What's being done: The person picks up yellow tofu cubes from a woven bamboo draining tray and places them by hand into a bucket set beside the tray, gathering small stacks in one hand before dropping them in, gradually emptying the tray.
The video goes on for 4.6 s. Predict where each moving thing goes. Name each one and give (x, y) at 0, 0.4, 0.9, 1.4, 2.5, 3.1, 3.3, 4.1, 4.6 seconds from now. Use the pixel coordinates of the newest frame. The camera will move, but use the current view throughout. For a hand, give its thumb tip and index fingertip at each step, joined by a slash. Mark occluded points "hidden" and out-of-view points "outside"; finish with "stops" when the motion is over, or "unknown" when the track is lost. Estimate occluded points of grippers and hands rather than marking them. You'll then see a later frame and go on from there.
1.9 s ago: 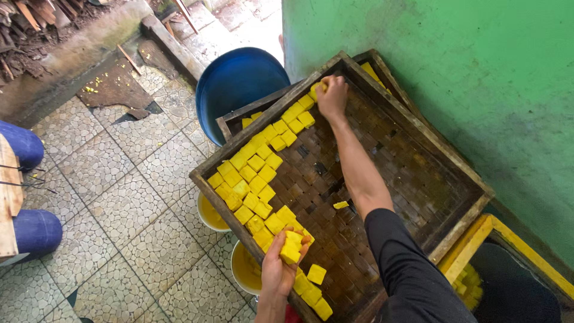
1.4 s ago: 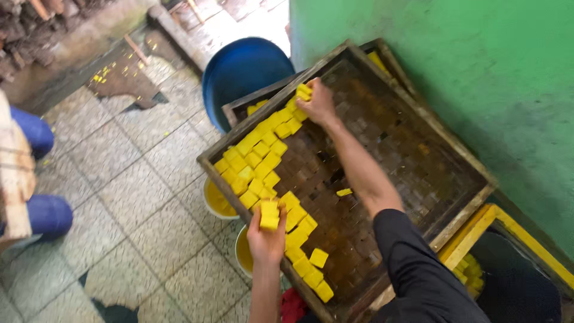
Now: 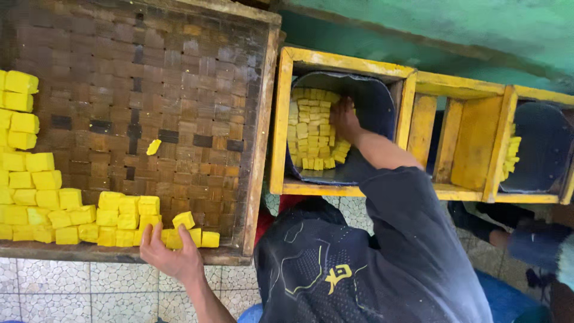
stack of yellow tofu cubes: hidden hidden outside outside (109, 209) (95, 207) (176, 172) hidden hidden
left hand: (181, 228)/(159, 226) (190, 213)/(174, 211) (188, 200)/(170, 197) (131, 199)/(124, 189) (88, 219)/(88, 204) (52, 232)/(69, 183) (140, 179)/(151, 142) (200, 198)/(195, 184) (161, 224)/(155, 212)
right hand: (331, 124)/(331, 106) (196, 73)/(198, 62) outside outside outside (106, 230)/(77, 166) (172, 185)/(167, 146) (280, 163)/(268, 146) (313, 120)/(316, 119)

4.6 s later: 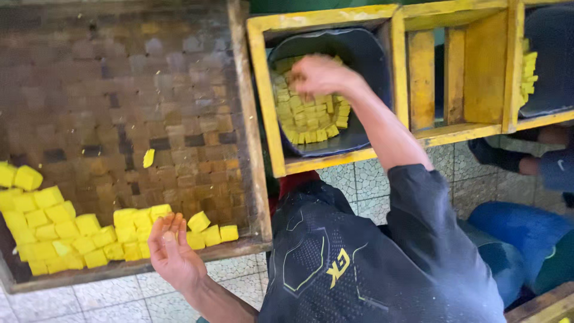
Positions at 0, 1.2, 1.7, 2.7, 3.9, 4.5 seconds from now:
stack of yellow tofu cubes: hidden outside (95, 253) (90, 264) hidden hidden
left hand: (168, 232)/(160, 222) (105, 256)/(103, 245) (76, 268)/(79, 244) (72, 286)/(68, 269) (205, 173)/(204, 157) (158, 209)/(153, 200)
right hand: (295, 93)/(298, 90) outside (26, 176)/(13, 163) (42, 246)/outside (269, 92)/(276, 58) (154, 109)/(149, 95)

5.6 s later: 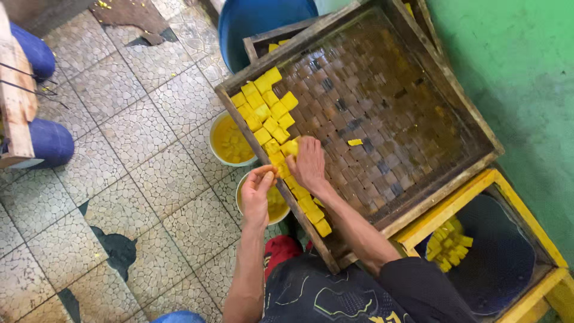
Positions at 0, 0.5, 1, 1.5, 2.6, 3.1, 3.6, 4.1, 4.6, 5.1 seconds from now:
stack of yellow tofu cubes: (290, 148) (250, 180) (245, 183) (248, 163) hidden hidden hidden hidden hidden hidden
stack of yellow tofu cubes: hidden hidden hidden hidden hidden (325, 199) (303, 179) (265, 187) (251, 195) (244, 167)
handful of yellow tofu cubes: hidden hidden hidden hidden hidden hidden hidden (279, 127) (278, 116) (263, 127)
left hand: (270, 172)/(270, 165) (234, 174)/(251, 167) (227, 176)/(239, 171) (222, 165)/(245, 151) (354, 219)/(361, 214) (270, 191)/(271, 185) (262, 196)/(262, 190) (256, 178)/(265, 170) (235, 191)/(250, 182) (219, 166)/(235, 154)
right hand: (291, 154)/(299, 137) (286, 97)/(292, 88) (263, 97)/(273, 91) (265, 192)/(262, 162) (448, 211)/(448, 208) (321, 193)/(330, 181) (297, 179)/(306, 166) (289, 164)/(298, 148) (280, 116)/(291, 104) (264, 137)/(265, 118)

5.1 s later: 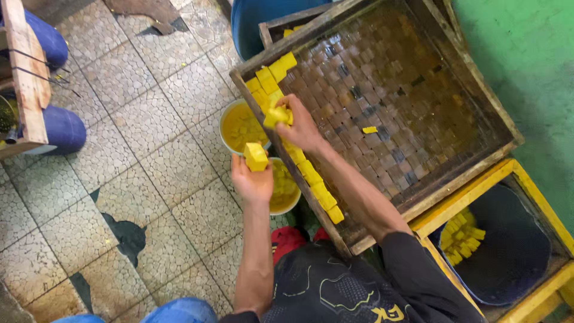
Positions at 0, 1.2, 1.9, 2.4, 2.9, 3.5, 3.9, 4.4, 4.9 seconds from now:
stack of yellow tofu cubes: (256, 156) (464, 234) hidden hidden hidden hidden hidden hidden hidden
stack of yellow tofu cubes: hidden (431, 248) (366, 217) (290, 166) (260, 147) (255, 152) (250, 154) (255, 142) (396, 205)
left hand: (232, 154)/(247, 143) (441, 236)/(441, 226) (365, 205)/(369, 196) (288, 167)/(283, 160) (254, 147)/(250, 138) (241, 144)/(248, 135) (225, 147)/(245, 139) (218, 145)/(243, 125) (386, 193)/(387, 170)
right hand: (277, 127)/(278, 108) (471, 231)/(481, 226) (464, 220)/(460, 221) (312, 133)/(320, 128) (274, 98)/(285, 85) (281, 57)/(290, 54) (264, 67)/(276, 64) (265, 161)/(260, 132) (405, 208)/(405, 185)

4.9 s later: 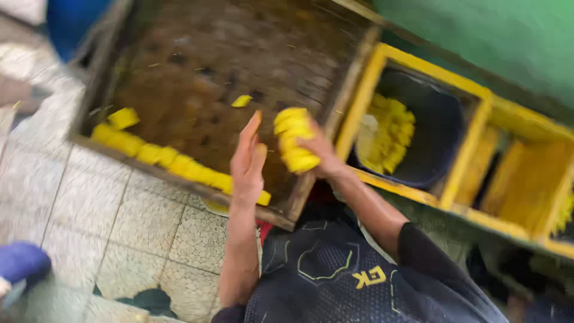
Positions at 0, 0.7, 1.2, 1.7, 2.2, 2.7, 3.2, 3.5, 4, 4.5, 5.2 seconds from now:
stack of yellow tofu cubes: hidden hidden (124, 118) (127, 153) (363, 114) hidden hidden hidden hidden hidden hidden
stack of yellow tofu cubes: hidden hidden hidden hidden hidden hidden hidden hidden (157, 166) (177, 165) (180, 182)
left hand: (256, 147)/(253, 121) (160, 138)/(153, 131) (133, 119)/(105, 114) (125, 176)/(124, 163) (255, 157)/(262, 134) (228, 167)/(226, 156) (124, 121)/(113, 111) (134, 124)/(122, 112) (160, 170)/(147, 166) (155, 176)/(158, 163) (166, 188)/(165, 176)
right hand: (301, 139)/(296, 116) (352, 115)/(348, 102) (152, 90)/(147, 86) (116, 149)/(100, 129) (352, 126)/(356, 105) (339, 108)/(344, 95) (401, 59)/(403, 51) (282, 33)/(276, 25) (153, 124)/(144, 119) (166, 153)/(151, 143) (204, 146)/(188, 142)

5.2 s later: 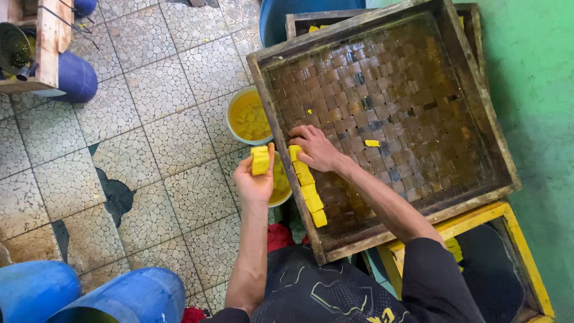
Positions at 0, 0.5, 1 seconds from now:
stack of yellow tofu cubes: (260, 161) (301, 160) (416, 248)
left hand: (248, 155)/(256, 147) (268, 147)/(295, 137) (384, 224)/(394, 204)
right hand: (300, 156)/(294, 143) (304, 188)/(312, 155) (430, 257)/(425, 235)

